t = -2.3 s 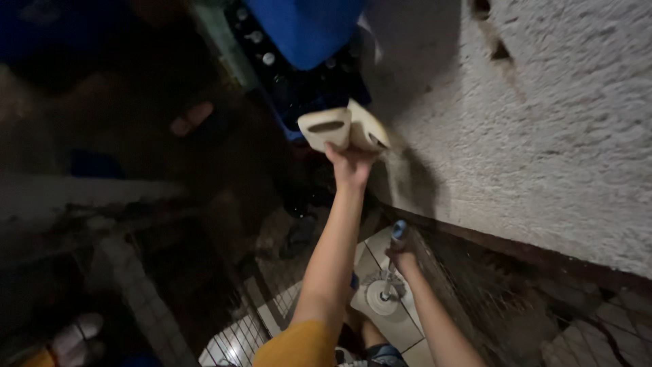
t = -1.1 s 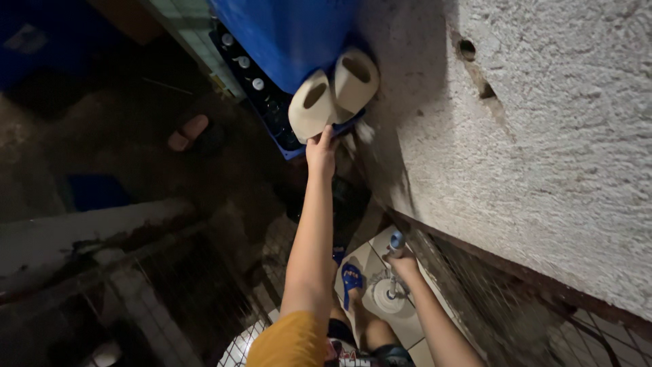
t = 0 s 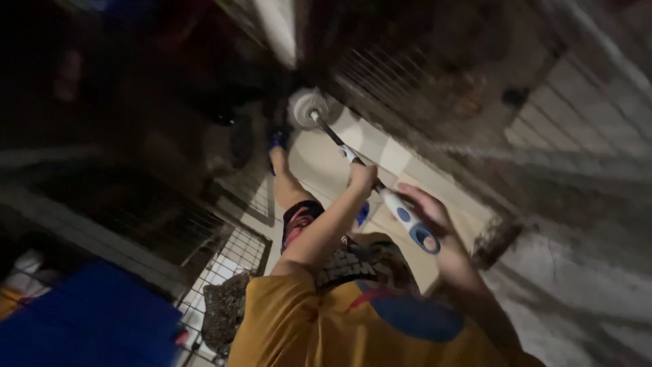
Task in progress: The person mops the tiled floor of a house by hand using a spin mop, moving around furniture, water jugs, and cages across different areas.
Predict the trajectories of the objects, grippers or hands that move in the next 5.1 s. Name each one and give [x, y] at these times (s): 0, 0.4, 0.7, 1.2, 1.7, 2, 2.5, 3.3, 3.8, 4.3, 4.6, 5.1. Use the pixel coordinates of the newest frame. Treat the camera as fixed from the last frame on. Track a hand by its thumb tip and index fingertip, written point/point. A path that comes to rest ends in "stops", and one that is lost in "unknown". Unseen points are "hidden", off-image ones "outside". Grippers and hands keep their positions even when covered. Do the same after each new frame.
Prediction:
spin mop with round white head: [349, 155] [374, 181] [348, 163] [369, 185] [408, 218] [490, 286] [407, 231] [413, 234] [368, 194] [489, 293] [433, 271] [434, 269]
left hand: [373, 168]/[365, 165] [386, 205]/[378, 204] [368, 191]/[366, 193] [374, 218]/[370, 214] [409, 246]/[397, 237] [472, 299]/[469, 313] [383, 256]/[380, 252] [392, 265]/[386, 258] [366, 231]/[357, 227] [452, 302]/[441, 290] [415, 304]/[418, 282] [414, 306]/[409, 281]
right hand: [411, 188]/[397, 186] [407, 232]/[389, 234] [384, 223]/[369, 230] [384, 258]/[372, 266] [429, 304]/[423, 289] [477, 343]/[471, 331] [401, 282]/[397, 277] [380, 282]/[374, 284] [392, 276]/[385, 275] [455, 321]/[448, 319] [409, 328]/[401, 327] [426, 338]/[418, 332]

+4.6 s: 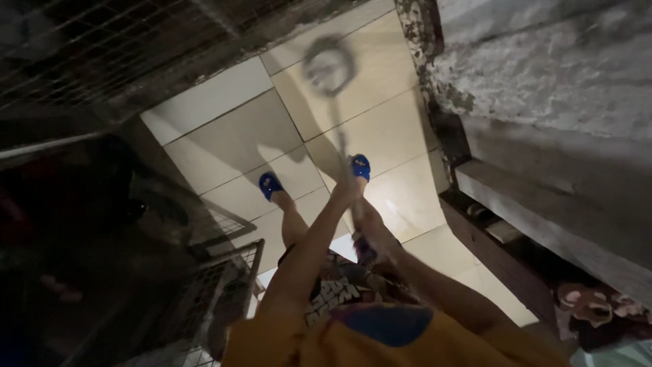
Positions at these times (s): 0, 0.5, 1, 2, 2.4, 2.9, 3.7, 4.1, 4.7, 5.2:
spin mop with round white head: [342, 140] [343, 136] [344, 158] [323, 205] [408, 172] [449, 204] [458, 245] [348, 254] [353, 213] [255, 241]
left hand: [364, 180]/[352, 158] [372, 179]/[354, 162] [374, 181]/[355, 170] [354, 227]/[337, 220] [392, 210]/[375, 198] [374, 230]/[363, 227] [468, 276]/[471, 281] [371, 256]/[373, 260] [378, 241]/[380, 243] [312, 237]/[316, 237]
right hand: [359, 215]/[359, 217] [375, 209]/[378, 204] [388, 203]/[389, 202] [369, 266]/[367, 252] [413, 228]/[405, 231] [463, 275]/[466, 267] [491, 327]/[480, 326] [388, 301]/[392, 314] [377, 298]/[377, 286] [326, 282]/[325, 282]

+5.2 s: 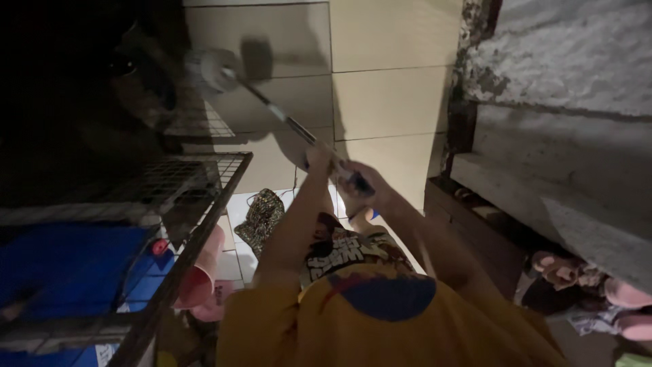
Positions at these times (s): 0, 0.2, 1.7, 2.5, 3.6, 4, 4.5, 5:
spin mop with round white head: [279, 113] [256, 104] [378, 31] outside [492, 8] [439, 38] [211, 55] [308, 89]
left hand: [328, 143]/[330, 147] [319, 138]/[324, 139] [338, 75]/[336, 72] [279, 21]/[277, 18] [505, 59]/[488, 62] [450, 82]/[425, 79] [263, 143]/[259, 149] [304, 134]/[305, 134]
right hand: [349, 167]/[345, 172] [343, 163]/[336, 158] [455, 52]/[447, 54] outside [513, 61]/[504, 67] [453, 91]/[441, 100] [284, 73]/[287, 85] [384, 110]/[386, 103]

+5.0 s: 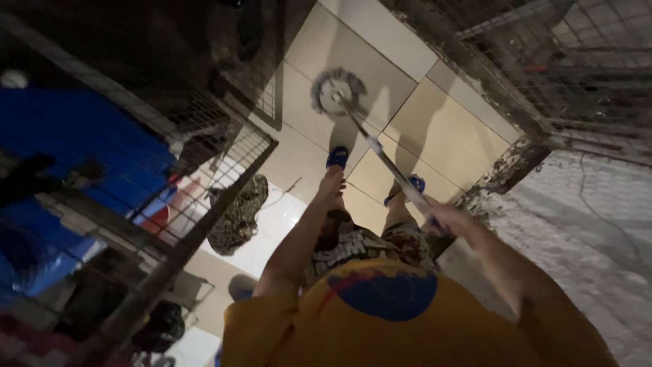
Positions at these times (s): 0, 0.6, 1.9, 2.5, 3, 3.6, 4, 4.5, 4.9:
spin mop with round white head: [374, 145] [350, 120] [509, 221] [423, 199] [463, 255] [415, 245] [399, 259] [397, 279] [380, 289]
left hand: [344, 171]/[344, 171] [351, 157]/[354, 157] [424, 228]/[420, 228] [428, 217]/[422, 229] [421, 282]/[422, 274] [390, 289]/[393, 275] [366, 290]/[371, 280] [370, 318]/[370, 310] [357, 322]/[359, 313]
right hand: [418, 203]/[419, 197] [400, 200]/[400, 188] [491, 254]/[483, 253] [422, 244]/[417, 239] [436, 294]/[432, 289] [393, 303]/[390, 300] [374, 300]/[368, 295] [378, 330]/[372, 325] [362, 335]/[354, 335]

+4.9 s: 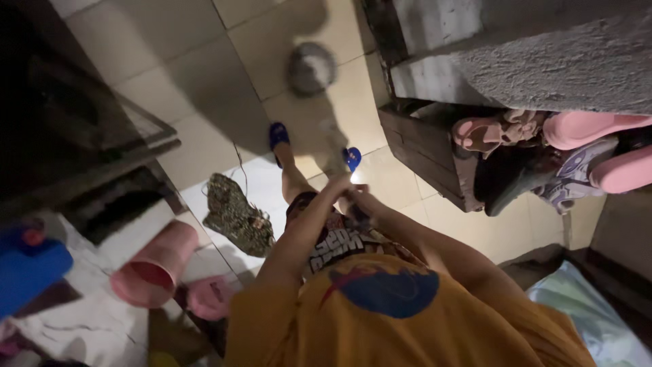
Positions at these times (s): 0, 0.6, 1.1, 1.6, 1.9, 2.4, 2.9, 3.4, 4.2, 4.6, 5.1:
spin mop with round white head: [332, 135] [372, 149] [267, 196] [347, 194] [289, 212] [398, 218] [316, 233] [233, 203] [213, 195] [243, 158] [72, 149]
left hand: [358, 184]/[356, 175] [384, 199]/[381, 191] [314, 230]/[307, 222] [360, 236]/[356, 224] [328, 246]/[321, 234] [419, 248]/[408, 240] [350, 249]/[338, 241] [262, 254]/[259, 248] [248, 222]/[249, 215] [263, 186]/[267, 180] [251, 206]/[252, 202]
right hand: [349, 185]/[351, 193] [378, 205]/[367, 211] [304, 246]/[298, 251] [338, 256]/[334, 257] [323, 263]/[328, 258] [422, 277]/[424, 271] [360, 273]/[362, 266] [283, 223]/[285, 227] [267, 186]/[273, 188] [303, 161]/[305, 156] [119, 131]/[134, 135]

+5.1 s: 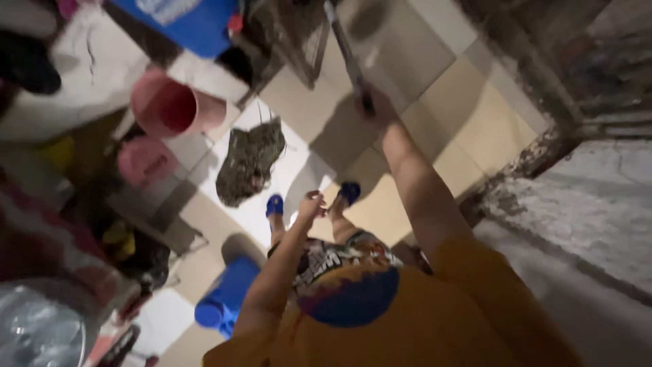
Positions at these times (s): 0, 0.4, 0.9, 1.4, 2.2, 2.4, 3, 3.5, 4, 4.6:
spin mop with round white head: [341, 41] [383, 124] [382, 113] [405, 36] [403, 12] [414, 6] [472, 126] outside [427, 58] outside
left hand: [324, 192]/[321, 188] [352, 171]/[351, 167] [355, 151]/[353, 157] [384, 110]/[386, 114] [375, 135]/[372, 132] [386, 134]/[383, 132] [438, 139]/[433, 140] [392, 83]/[388, 82] [421, 91]/[418, 93] [434, 67]/[430, 70]
right hand: [368, 76]/[369, 88] [419, 195]/[413, 196] [397, 158]/[393, 160] [440, 125]/[433, 117] [419, 52]/[416, 54] [432, 56]/[429, 56] [512, 184]/[504, 188] [443, 18]/[440, 29] [464, 103]/[456, 110] [501, 57]/[491, 53]

